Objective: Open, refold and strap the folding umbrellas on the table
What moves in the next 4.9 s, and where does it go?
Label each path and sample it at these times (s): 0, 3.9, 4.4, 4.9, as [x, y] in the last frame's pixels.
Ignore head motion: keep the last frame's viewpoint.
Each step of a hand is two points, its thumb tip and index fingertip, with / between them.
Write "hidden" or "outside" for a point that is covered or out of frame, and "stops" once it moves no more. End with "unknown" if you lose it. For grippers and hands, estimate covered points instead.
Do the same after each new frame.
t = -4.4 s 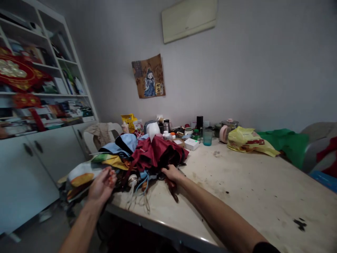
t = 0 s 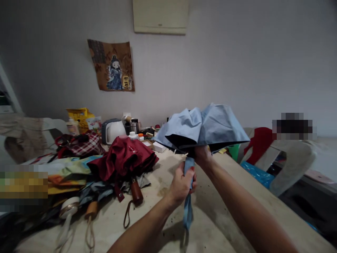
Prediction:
light blue folding umbrella with black lining: [199, 131] [333, 70] outside outside

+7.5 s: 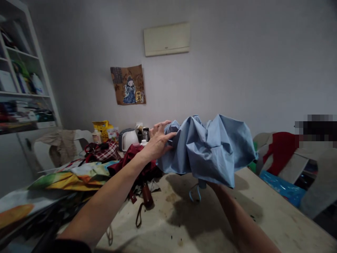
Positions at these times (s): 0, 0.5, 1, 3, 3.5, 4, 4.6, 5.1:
light blue folding umbrella with black lining: [205, 150] [198, 153] [194, 144] [179, 153] [179, 155] [178, 155] [176, 155] [181, 155]
left hand: [172, 145]/[177, 136] [166, 139]/[164, 137] [158, 124]/[153, 125] unknown

